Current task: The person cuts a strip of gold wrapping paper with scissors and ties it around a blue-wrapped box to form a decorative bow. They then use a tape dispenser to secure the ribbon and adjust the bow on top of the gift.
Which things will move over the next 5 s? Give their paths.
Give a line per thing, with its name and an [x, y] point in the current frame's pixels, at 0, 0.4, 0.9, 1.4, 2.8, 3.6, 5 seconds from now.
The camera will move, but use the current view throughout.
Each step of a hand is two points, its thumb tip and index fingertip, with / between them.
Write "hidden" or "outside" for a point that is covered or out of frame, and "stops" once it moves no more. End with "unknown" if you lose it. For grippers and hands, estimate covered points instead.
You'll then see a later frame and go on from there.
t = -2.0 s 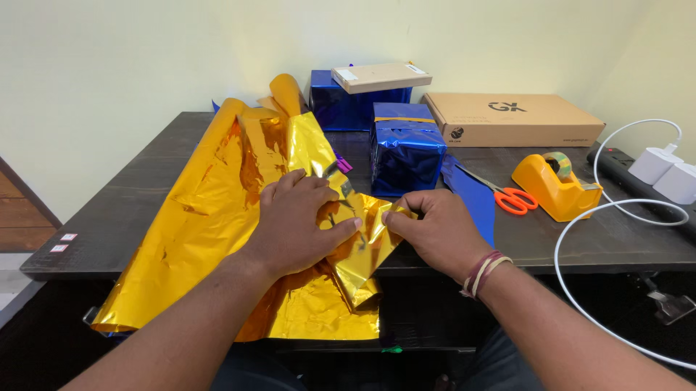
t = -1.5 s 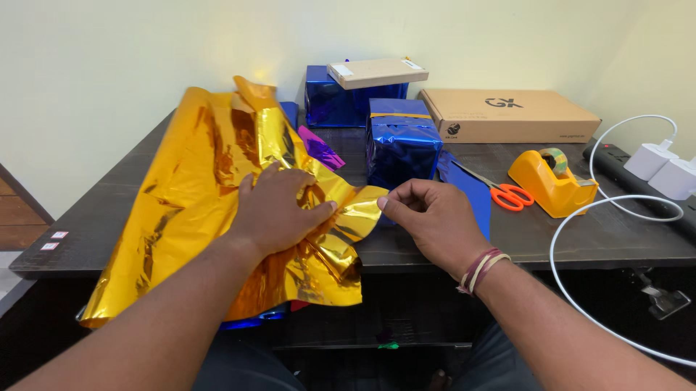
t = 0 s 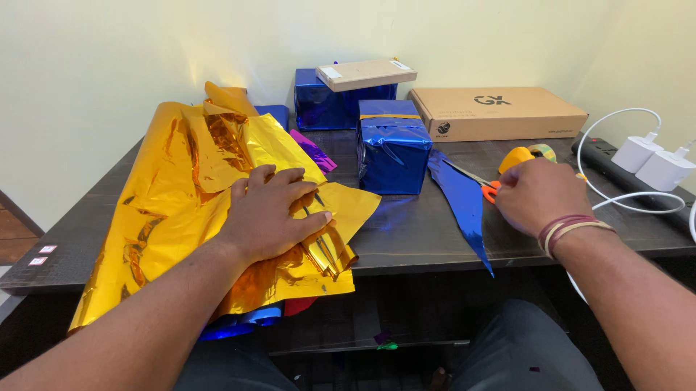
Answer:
orange-handled scissors: [483, 182] [489, 187] [478, 120] [423, 210] [440, 224] [413, 216] [410, 218]
right hand: [506, 189]/[503, 182] [494, 200]/[504, 199] [484, 146]/[475, 151] [435, 220]/[447, 233] [451, 224]/[459, 243] [426, 220]/[440, 236] [423, 225]/[441, 236]

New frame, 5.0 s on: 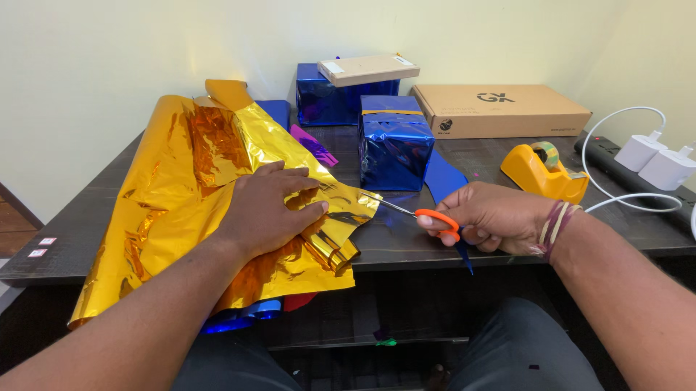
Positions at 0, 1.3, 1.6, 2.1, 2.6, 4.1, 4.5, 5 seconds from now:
orange-handled scissors: [412, 213] [408, 213] [408, 214] [406, 212] [394, 207] [398, 208] [394, 203] [386, 200]
right hand: [424, 222]/[442, 233] [417, 222]/[436, 234] [419, 222]/[437, 234] [413, 220]/[436, 235] [402, 211]/[418, 228] [408, 215]/[423, 230] [402, 210]/[424, 226] [393, 204]/[413, 222]

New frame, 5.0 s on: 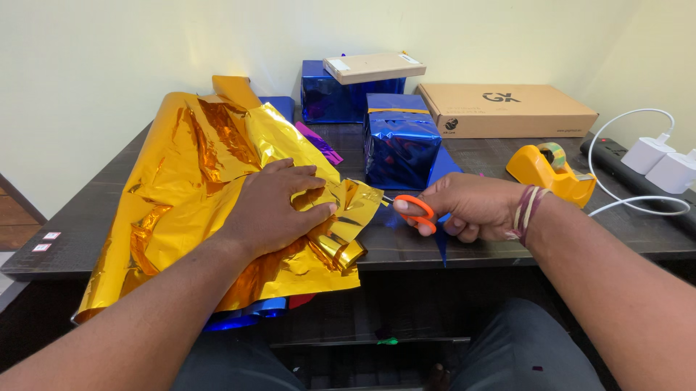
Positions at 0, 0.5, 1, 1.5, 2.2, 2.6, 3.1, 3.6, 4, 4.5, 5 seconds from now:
right hand: [399, 204]/[418, 222] [408, 202]/[417, 218] [406, 206]/[417, 220] [393, 202]/[412, 219] [394, 205]/[413, 220] [393, 204]/[412, 220] [391, 203]/[405, 218] [390, 204]/[400, 218] stops

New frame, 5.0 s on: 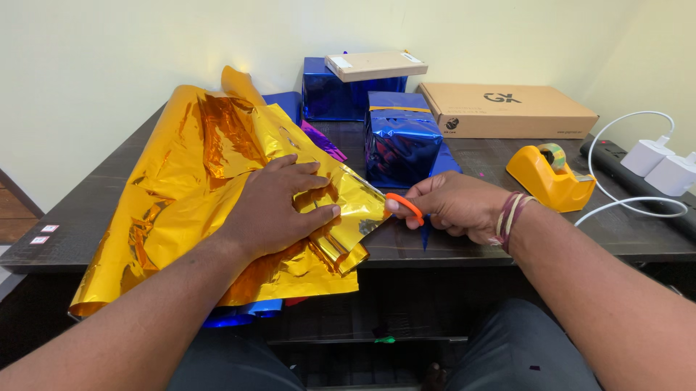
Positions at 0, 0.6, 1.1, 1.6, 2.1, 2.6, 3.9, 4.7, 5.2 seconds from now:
orange-handled scissors: [384, 195] [376, 193] [365, 190] [368, 188] [370, 188] [369, 186] stops
left hand: [335, 213]/[325, 183] [335, 214]/[326, 184] [336, 215]/[327, 185] [335, 216]/[326, 184] [334, 215]/[325, 184] [336, 214]/[328, 183] [339, 219]/[334, 186] [340, 224]/[338, 192] [341, 223]/[339, 192]
right hand: [392, 207]/[399, 216] [380, 203]/[395, 217] [368, 199]/[387, 215] [375, 197]/[388, 210] [380, 198]/[389, 212] [378, 196]/[386, 211] [375, 196]/[385, 208] [372, 192]/[380, 207] [369, 193]/[378, 206]

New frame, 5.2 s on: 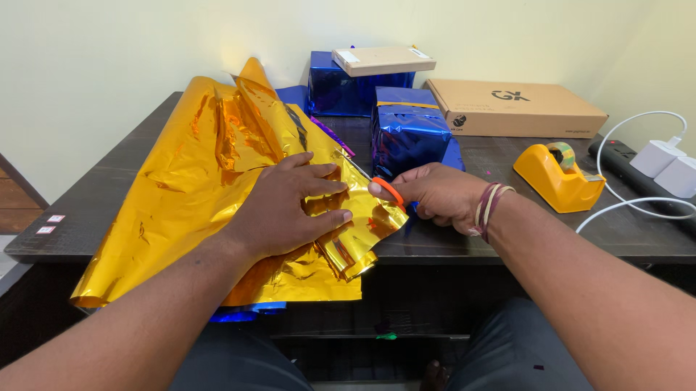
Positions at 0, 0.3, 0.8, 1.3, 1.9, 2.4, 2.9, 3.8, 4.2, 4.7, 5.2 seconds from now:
gold foil wrapping paper sheet: [236, 193] [237, 192] [237, 195] [238, 197] [240, 196] [241, 198] [244, 203] [245, 203] [248, 206] stops
left hand: [347, 220]/[344, 188] [347, 221]/[344, 189] [346, 224]/[345, 193] [348, 227]/[347, 194] [350, 227]/[346, 186] [352, 229]/[339, 176] [356, 239]/[346, 182] [357, 242]/[349, 190] [361, 247]/[352, 195] stops

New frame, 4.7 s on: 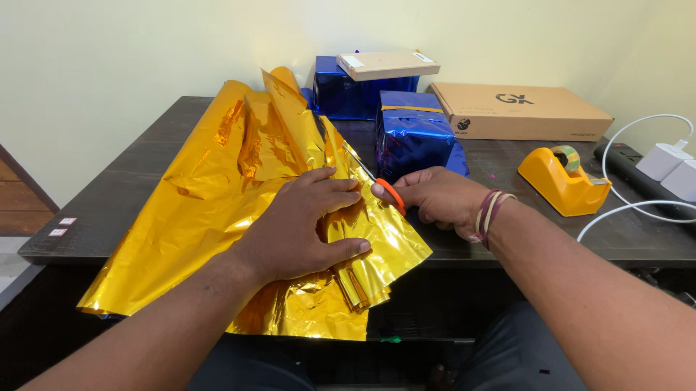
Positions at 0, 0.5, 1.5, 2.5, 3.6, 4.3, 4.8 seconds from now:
gold foil wrapping paper sheet: [253, 212] [255, 213] [256, 214] [257, 215] [245, 210] [210, 192] [214, 190]
left hand: [364, 254]/[358, 200] [366, 255]/[358, 201] [368, 260]/[361, 202] [366, 265]/[363, 206] [302, 214]/[323, 173] [278, 186]/[302, 163] [337, 172]/[299, 170]
right hand: [377, 193]/[384, 206] [377, 191]/[384, 205] [378, 189]/[389, 204] [378, 182]/[394, 203] [383, 183]/[399, 203] [397, 192]/[401, 213] [395, 187]/[399, 208]

